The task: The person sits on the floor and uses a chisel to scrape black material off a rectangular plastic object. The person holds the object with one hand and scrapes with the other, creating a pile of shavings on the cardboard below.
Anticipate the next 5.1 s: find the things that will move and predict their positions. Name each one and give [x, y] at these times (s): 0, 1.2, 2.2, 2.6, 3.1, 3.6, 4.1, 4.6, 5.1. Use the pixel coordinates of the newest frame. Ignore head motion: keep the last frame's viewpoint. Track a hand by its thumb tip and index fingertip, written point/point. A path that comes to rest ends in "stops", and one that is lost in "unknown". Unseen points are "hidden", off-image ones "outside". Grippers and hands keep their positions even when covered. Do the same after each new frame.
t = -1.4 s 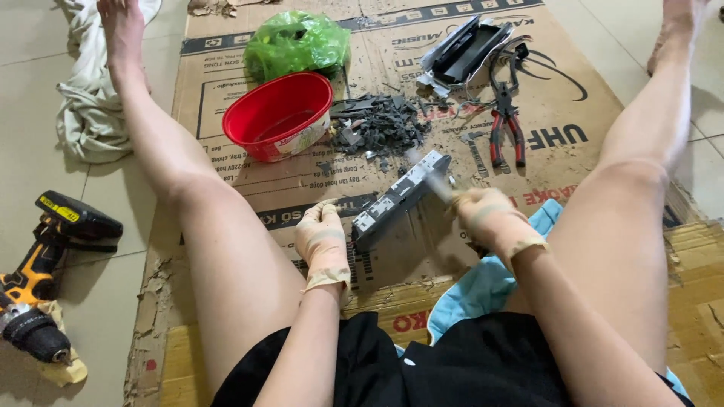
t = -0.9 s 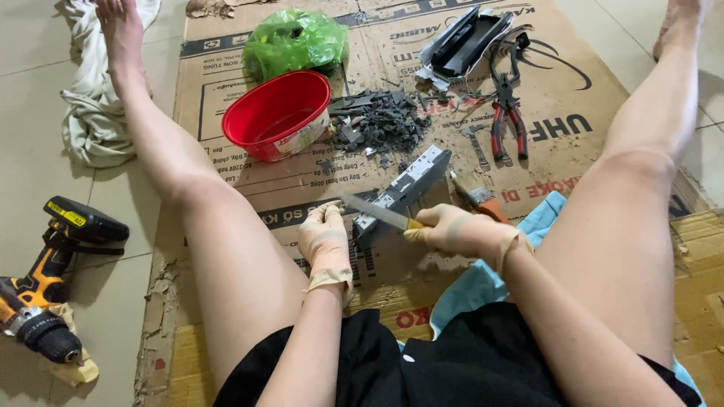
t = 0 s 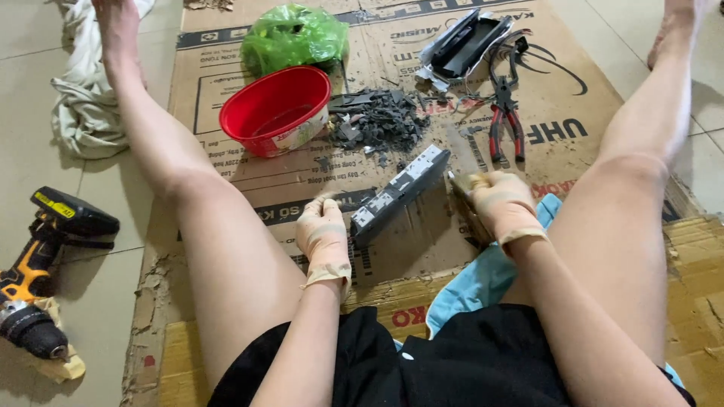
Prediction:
flat metal chisel with yellow handle: [466, 199] [412, 200] [395, 210] [398, 210] [407, 215] [420, 194] [433, 199] [413, 226] [409, 225]
left hand: [333, 197]/[332, 196] [377, 227]/[362, 221] stops
right hand: [474, 181]/[480, 185] [414, 209]/[411, 215] [398, 213]/[408, 227] [406, 212]/[411, 219] [418, 221]/[427, 232] [418, 202]/[413, 205] [424, 196]/[420, 204] [413, 230]/[413, 239] [413, 233]/[412, 241]

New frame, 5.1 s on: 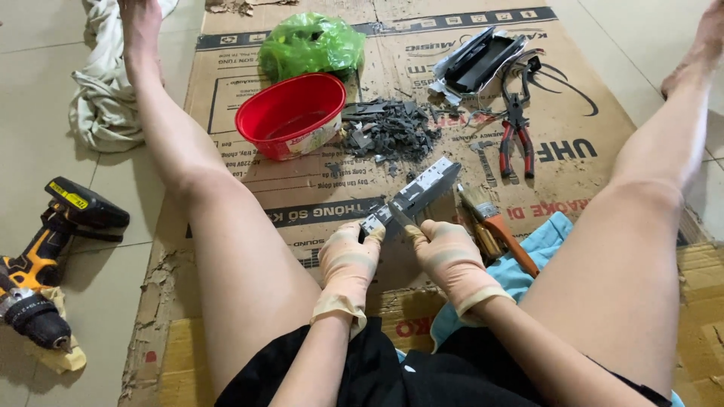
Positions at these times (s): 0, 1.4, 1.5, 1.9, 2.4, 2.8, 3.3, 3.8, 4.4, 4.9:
flat metal chisel with yellow handle: [413, 231] [399, 238] [410, 227] [402, 227] [398, 234] [399, 237] [396, 230] stops
right hand: [418, 238]/[416, 246] [399, 243]/[395, 256] [405, 235]/[408, 236] [407, 235]/[405, 231] [405, 237]/[403, 244] [399, 236]/[403, 245] [387, 227]/[404, 240] [391, 231]/[401, 236] [402, 237]/[394, 253] [399, 239]/[395, 247]

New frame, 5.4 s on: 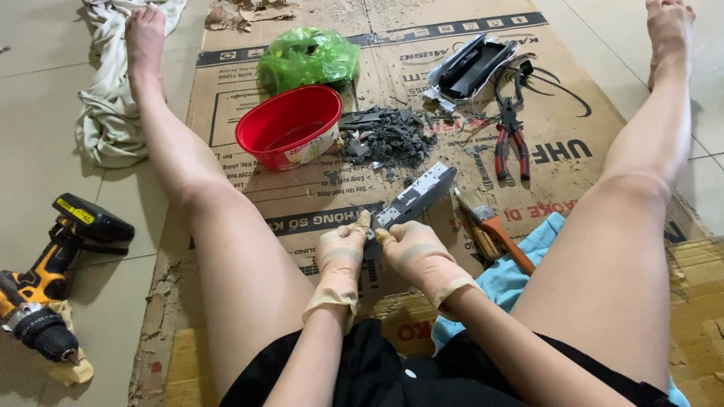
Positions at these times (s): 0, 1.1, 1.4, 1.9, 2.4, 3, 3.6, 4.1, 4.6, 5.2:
flat metal chisel with yellow handle: [381, 235] [422, 224] [421, 239] [420, 238] [432, 230] [416, 234] [427, 235] [425, 217] [442, 215] [452, 224]
left hand: [369, 216]/[360, 229] [341, 212]/[352, 215] [345, 208]/[355, 215] [348, 204]/[344, 201] [390, 224]/[377, 209] [364, 212]/[365, 213] [373, 204]/[367, 208] [394, 217]/[389, 203] [377, 199]/[369, 201] [365, 194]/[358, 199]
right hand: [382, 239]/[384, 248] [413, 205]/[408, 222] [411, 222]/[406, 242] [408, 215]/[402, 236] [416, 215]/[417, 233] [407, 220]/[400, 233] [416, 216]/[413, 237] [420, 218]/[418, 222] [433, 200]/[428, 218] [444, 205]/[436, 214]

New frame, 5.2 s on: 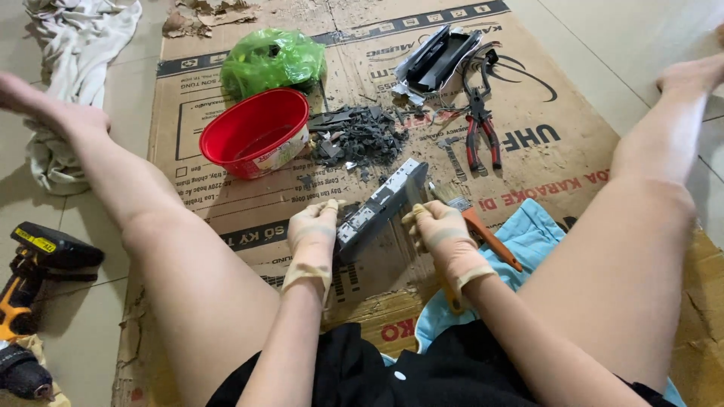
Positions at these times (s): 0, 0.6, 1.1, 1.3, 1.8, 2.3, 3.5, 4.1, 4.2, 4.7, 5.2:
flat metal chisel with yellow handle: [425, 224] [393, 227] [404, 226] [402, 225] [399, 214] [387, 220] [379, 224] [372, 226] [375, 224] [385, 220] [375, 227]
left hand: [338, 201]/[332, 205] [360, 214]/[354, 214] [360, 213]/[355, 211] [358, 212]/[355, 212] [370, 213]/[357, 209] [371, 216]/[357, 212] [367, 217]/[354, 214] [365, 219]/[352, 215] [365, 220]/[354, 213] [367, 233]/[353, 218] [365, 240]/[352, 228]
right hand: [417, 206]/[409, 216] [391, 219]/[385, 220] [400, 217]/[411, 226] [400, 219]/[410, 230] [395, 217]/[395, 229] [394, 224]/[394, 236] [381, 229]/[384, 247] [376, 224]/[381, 245] [377, 225]/[383, 244] [390, 217]/[397, 239] [377, 222]/[388, 249]

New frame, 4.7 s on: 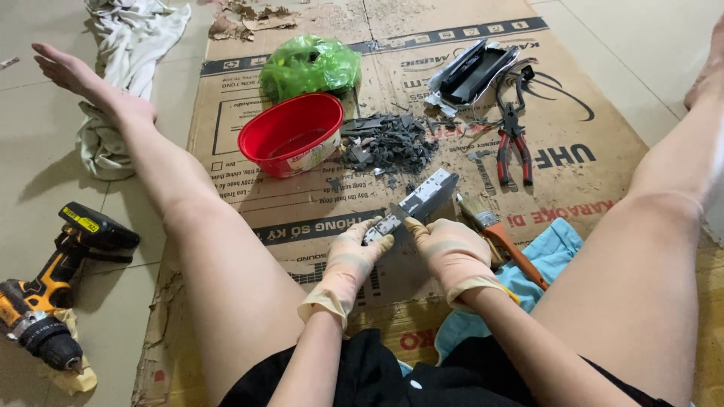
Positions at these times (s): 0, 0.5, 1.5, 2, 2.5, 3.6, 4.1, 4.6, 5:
right hand: [419, 224]/[424, 246] [406, 228]/[415, 256] [411, 242]/[426, 263] [405, 232]/[423, 257] [414, 230]/[430, 253] [428, 220]/[436, 244] [432, 223]/[435, 245] [425, 225]/[431, 245] [426, 225]/[431, 243]

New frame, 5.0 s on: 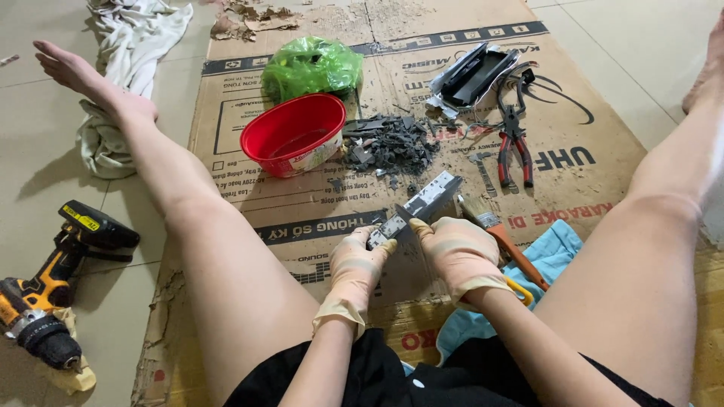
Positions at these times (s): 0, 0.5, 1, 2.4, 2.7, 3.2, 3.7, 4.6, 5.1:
flat metal chisel with yellow handle: [420, 227] [409, 234] [416, 228] [418, 238] [415, 236] [410, 237] [411, 237] [403, 245] [409, 242]
left hand: [394, 244]/[379, 232] [392, 241]/[378, 230] [395, 245]/[378, 224] [385, 256]/[369, 234] [381, 257]/[370, 233] [375, 258]/[369, 235] [378, 258]/[369, 236] stops
right hand: [426, 226]/[431, 244] [408, 232]/[420, 257] [426, 236]/[419, 253] [426, 236]/[429, 257] [423, 235]/[430, 253] [420, 238]/[426, 254] [411, 231]/[424, 258] [408, 239]/[419, 262] [410, 239]/[422, 263]

